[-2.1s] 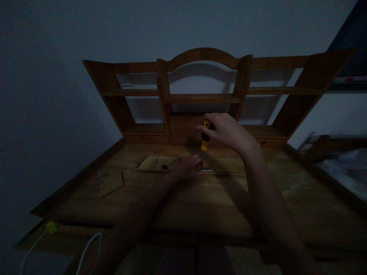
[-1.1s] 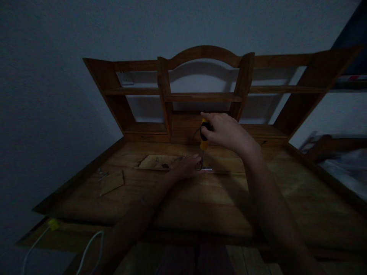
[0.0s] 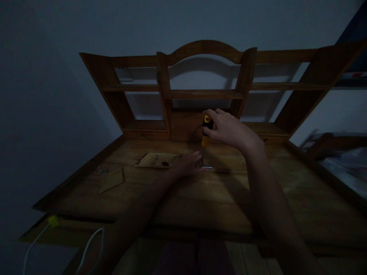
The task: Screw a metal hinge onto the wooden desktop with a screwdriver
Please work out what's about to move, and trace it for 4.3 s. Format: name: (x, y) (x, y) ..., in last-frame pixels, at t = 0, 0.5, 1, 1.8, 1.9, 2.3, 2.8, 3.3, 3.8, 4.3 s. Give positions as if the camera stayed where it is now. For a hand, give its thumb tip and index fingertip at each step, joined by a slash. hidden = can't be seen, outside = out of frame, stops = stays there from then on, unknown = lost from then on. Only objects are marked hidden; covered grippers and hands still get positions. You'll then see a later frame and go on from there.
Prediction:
right hand: (205, 128)/(203, 117) (199, 127)/(201, 119) (201, 127)/(197, 120) (202, 129)/(195, 115) (201, 129)/(195, 115) (205, 132)/(195, 116) (200, 130)/(198, 115) (203, 128)/(199, 114) (202, 129)/(196, 110) (201, 121)/(196, 117)

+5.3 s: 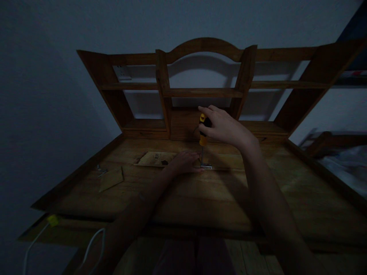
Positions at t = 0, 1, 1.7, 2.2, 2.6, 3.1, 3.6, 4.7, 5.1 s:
left hand: (203, 170)/(201, 160) (203, 170)/(201, 160) (203, 170)/(201, 160) (205, 168)/(200, 161) (196, 160)/(199, 162) (200, 163)/(202, 161) (201, 164)/(202, 163) (203, 173)/(201, 158) (202, 170)/(202, 157)
right hand: (200, 125)/(197, 109) (200, 127)/(197, 106) (201, 126)/(197, 117) (202, 126)/(198, 114) (199, 126)/(201, 117) (202, 127)/(197, 119) (203, 130)/(195, 117) (201, 128)/(197, 118) (200, 126)/(201, 119)

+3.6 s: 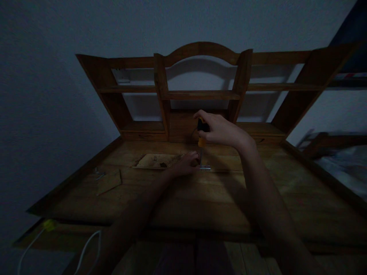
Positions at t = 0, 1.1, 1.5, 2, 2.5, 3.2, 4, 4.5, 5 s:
left hand: (200, 166)/(200, 165) (202, 174)/(200, 160) stops
right hand: (201, 132)/(193, 120) (199, 130)/(195, 120) (198, 128)/(199, 121) (198, 126)/(198, 120) (196, 124)/(200, 120) (198, 127)/(195, 120) stops

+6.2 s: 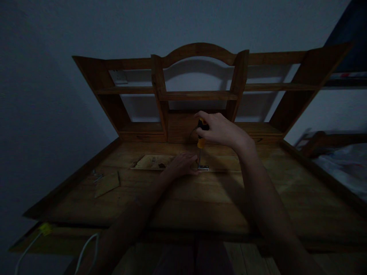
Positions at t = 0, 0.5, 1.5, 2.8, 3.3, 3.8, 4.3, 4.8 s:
yellow and black screwdriver: (201, 139) (201, 139) (202, 139) (204, 136) (207, 135) (209, 134) (210, 136) (210, 138)
left hand: (199, 172)/(197, 163) (199, 172)/(197, 163) (199, 173)/(198, 162) (200, 172)/(199, 162) (199, 162)/(201, 161) stops
right hand: (199, 129)/(194, 119) (193, 127)/(199, 120) (198, 130)/(197, 122) (198, 126)/(199, 119) (201, 125)/(203, 120) (204, 123)/(205, 118) (204, 124)/(206, 121) (203, 127)/(206, 123)

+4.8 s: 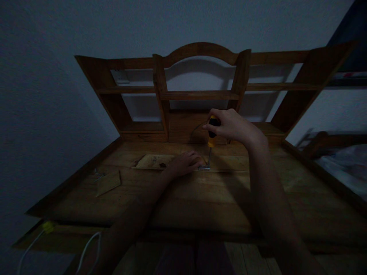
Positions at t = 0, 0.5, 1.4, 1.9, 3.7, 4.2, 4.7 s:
yellow and black screwdriver: (212, 137) (212, 138) (212, 139) (212, 139) (237, 124) stops
left hand: (201, 163)/(202, 161) (207, 170)/(208, 166) stops
right hand: (204, 127)/(207, 123) (206, 127)/(208, 124) (205, 129)/(208, 125) (205, 129)/(208, 125) (239, 106)/(242, 104) (243, 105)/(246, 101) (238, 108)/(241, 107)

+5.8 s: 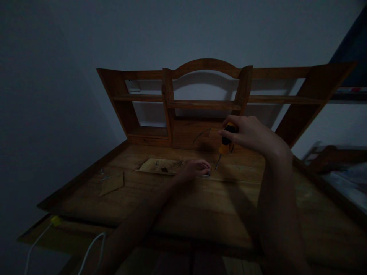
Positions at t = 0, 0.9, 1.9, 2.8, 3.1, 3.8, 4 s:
yellow and black screwdriver: (225, 144) (220, 144) stops
right hand: (221, 132)/(224, 132) (216, 132)/(218, 130) (214, 131)/(217, 130) (211, 129)/(216, 129) stops

